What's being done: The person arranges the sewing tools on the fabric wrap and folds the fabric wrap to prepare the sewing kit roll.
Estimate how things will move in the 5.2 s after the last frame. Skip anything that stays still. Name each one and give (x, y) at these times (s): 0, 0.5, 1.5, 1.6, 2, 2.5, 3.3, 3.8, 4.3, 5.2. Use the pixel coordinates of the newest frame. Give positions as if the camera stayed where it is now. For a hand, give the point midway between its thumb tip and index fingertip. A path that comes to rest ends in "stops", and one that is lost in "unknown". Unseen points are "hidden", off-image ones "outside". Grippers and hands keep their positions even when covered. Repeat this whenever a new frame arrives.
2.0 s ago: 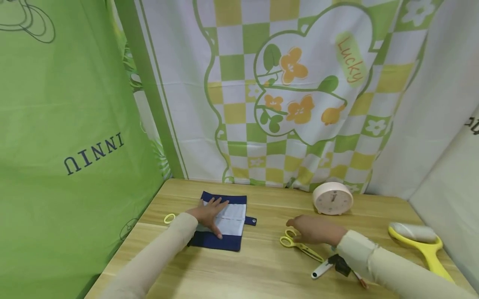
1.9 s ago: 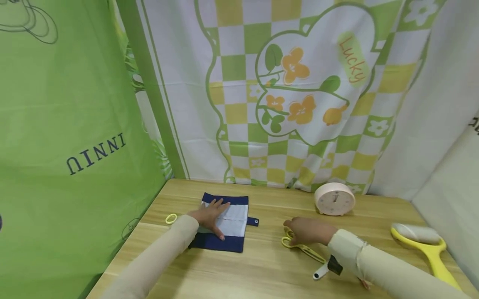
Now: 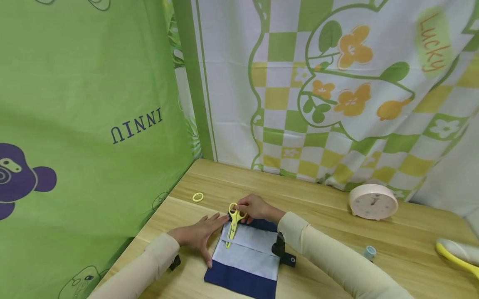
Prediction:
yellow scissors: (234, 223) (229, 238) (229, 242) stops
white thread snips with black cap: (359, 273) (359, 273) (359, 273) (359, 273) (358, 270) (329, 236) (254, 234) (249, 252) stops
left hand: (225, 239) (225, 237) (240, 245) stops
right hand: (238, 209) (235, 222) (344, 237) (353, 244) (369, 269) (334, 233) (257, 219) (254, 233) (251, 232) (388, 255)

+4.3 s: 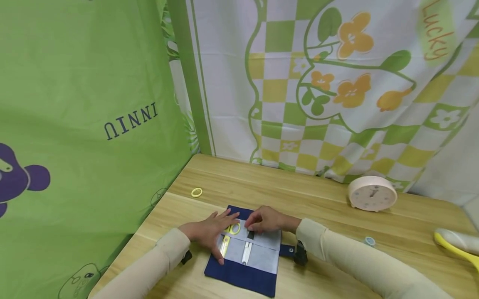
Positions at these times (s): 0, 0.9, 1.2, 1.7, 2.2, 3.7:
small light blue thimble: (370, 242) (370, 242) (370, 244) (345, 229) (244, 229) (239, 233)
right hand: (250, 227) (387, 247) (374, 244) (340, 228) (247, 228) (246, 229)

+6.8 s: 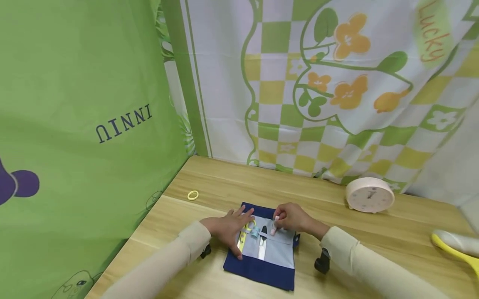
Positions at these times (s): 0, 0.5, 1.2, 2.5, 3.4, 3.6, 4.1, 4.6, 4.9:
navy and light blue fabric wrap: (263, 243) (263, 243) (263, 243) (274, 238) (293, 240) (295, 244) (296, 241) (295, 240) (294, 236)
yellow scissors: (245, 233) (245, 233) (245, 233) (245, 233) (245, 233) (289, 248) (288, 232) stops
pink seam ripper: (275, 226) (272, 235) (272, 236) (313, 232) (313, 232) (313, 232) (313, 232) (313, 232) hidden
right hand: (278, 221) (275, 229) (275, 231) unknown

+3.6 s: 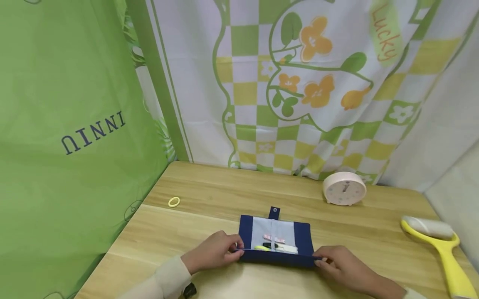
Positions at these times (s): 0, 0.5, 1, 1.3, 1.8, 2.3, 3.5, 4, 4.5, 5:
navy and light blue fabric wrap: (275, 242) (277, 239) (276, 238) (275, 234) (274, 230) (275, 232) (282, 244) (282, 243) (281, 242) (278, 241)
yellow scissors: (263, 248) (263, 231) (262, 230) (261, 230) hidden hidden hidden hidden hidden hidden
left hand: (246, 252) (251, 230) (251, 245) (249, 239) (248, 219) (252, 215) (275, 232) (275, 229) (270, 232) (265, 235)
right hand: (314, 261) (315, 241) (307, 250) (307, 244) (305, 224) (303, 224) (278, 223) (276, 227) stops

